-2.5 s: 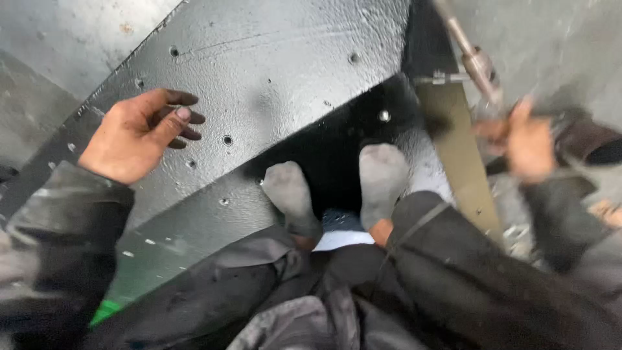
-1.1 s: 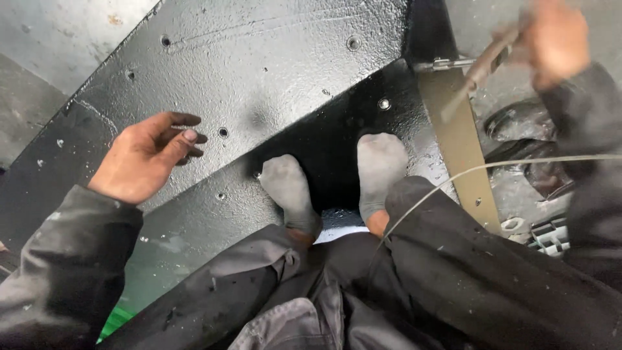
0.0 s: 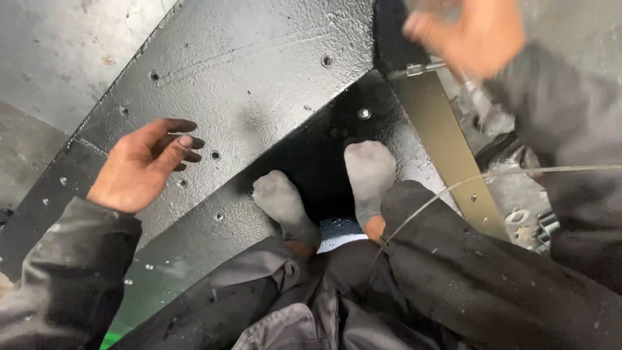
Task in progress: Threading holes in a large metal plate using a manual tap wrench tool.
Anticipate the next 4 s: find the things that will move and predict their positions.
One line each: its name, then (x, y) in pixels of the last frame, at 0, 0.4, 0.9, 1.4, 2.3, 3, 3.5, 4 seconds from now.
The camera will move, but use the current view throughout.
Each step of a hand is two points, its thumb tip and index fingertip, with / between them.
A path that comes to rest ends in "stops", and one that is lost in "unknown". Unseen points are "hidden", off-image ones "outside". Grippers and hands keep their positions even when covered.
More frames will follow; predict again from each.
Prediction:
steel tap wrench with tap: (457, 64) (457, 64) (459, 82) (489, 39) (240, 90) (210, 134) (212, 140) (225, 138)
left hand: (187, 138)/(196, 126) (193, 141)/(202, 132) (196, 148)/(206, 137) (266, 145)/(254, 108) (187, 143)/(183, 151) (126, 217)/(120, 214) (134, 211)/(126, 208) (149, 201)/(147, 189)
right hand: (418, 27)/(417, 13) (464, 38)/(460, 47) (469, 101)/(441, 77) (480, 22)/(479, 15) (247, 97)/(227, 84) (219, 148)/(207, 137) (219, 150)/(209, 141) (230, 148)/(221, 140)

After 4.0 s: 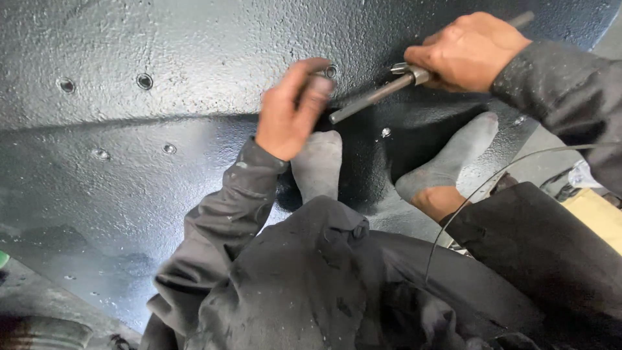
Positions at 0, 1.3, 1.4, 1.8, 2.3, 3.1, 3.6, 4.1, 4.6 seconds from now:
steel tap wrench with tap: (434, 67) (414, 38) (403, 36) (422, 64) (415, 57) (427, 59) (425, 70) (423, 72) (441, 52)
left hand: (317, 76)/(320, 58) (384, 112)/(386, 122) (371, 103)/(373, 115) (370, 97)/(366, 109) (316, 81)/(320, 80) (401, 77)/(406, 59) (316, 59)/(313, 49) (236, 62)/(231, 55) (254, 59)/(251, 57)

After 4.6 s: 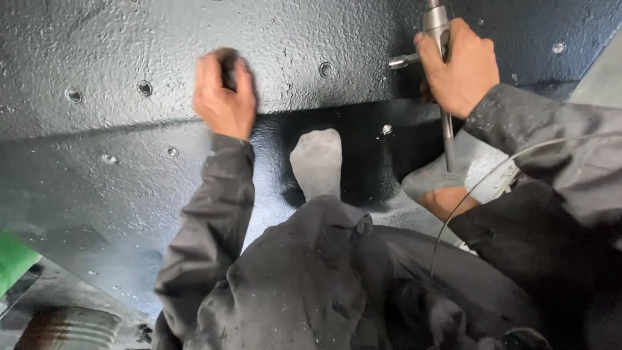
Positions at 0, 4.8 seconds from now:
steel tap wrench with tap: (439, 47) (433, 65)
left hand: (246, 64)/(244, 63) (187, 74)/(166, 60)
right hand: (423, 40)/(444, 50) (536, 88)/(556, 81)

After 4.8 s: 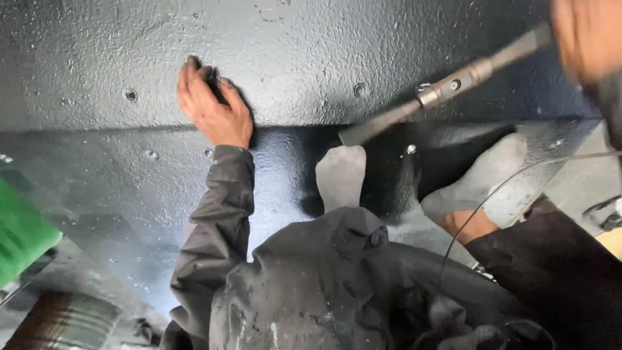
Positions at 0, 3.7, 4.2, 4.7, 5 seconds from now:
steel tap wrench with tap: (454, 85) (441, 75) (427, 89) (437, 85) (432, 87)
left hand: (223, 82)/(206, 69) (417, 101)/(418, 82) (367, 83)/(359, 77) (473, 151)/(478, 145) (365, 117)/(385, 102)
right hand: (557, 112)/(578, 106) (484, 84)/(482, 68) (483, 120)/(501, 126) (425, 2)/outside (503, 68)/(531, 67)

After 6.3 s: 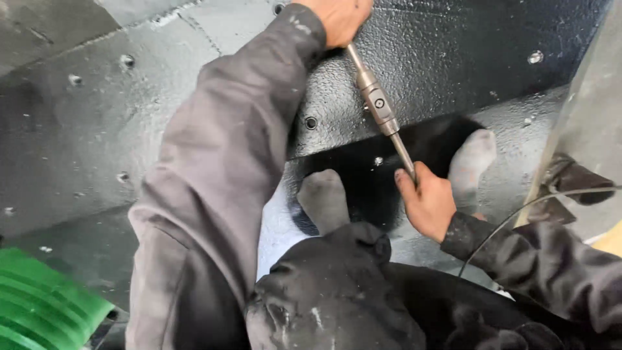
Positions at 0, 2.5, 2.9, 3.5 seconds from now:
left hand: (359, 11)/(355, 7) (334, 147)/(330, 151) (383, 1)/outside (406, 160)/(393, 182)
right hand: (399, 171)/(414, 183) (427, 47)/(447, 46) (381, 178)/(392, 185) (348, 29)/(349, 20)

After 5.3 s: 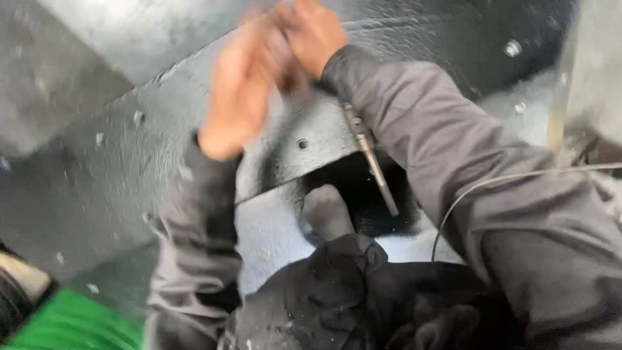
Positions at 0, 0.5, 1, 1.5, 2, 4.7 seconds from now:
left hand: (305, 81)/(318, 66) (340, 39)/(324, 45) (389, 195)/(357, 175) (424, 198)/(417, 159) (350, 158)/(355, 145) (388, 56)/(392, 46)
right hand: (285, 26)/(283, 17) (378, 183)/(359, 141) (354, 26)/(354, 23) (287, 56)/(289, 57) (362, 220)/(344, 205) (290, 209)/(295, 203)

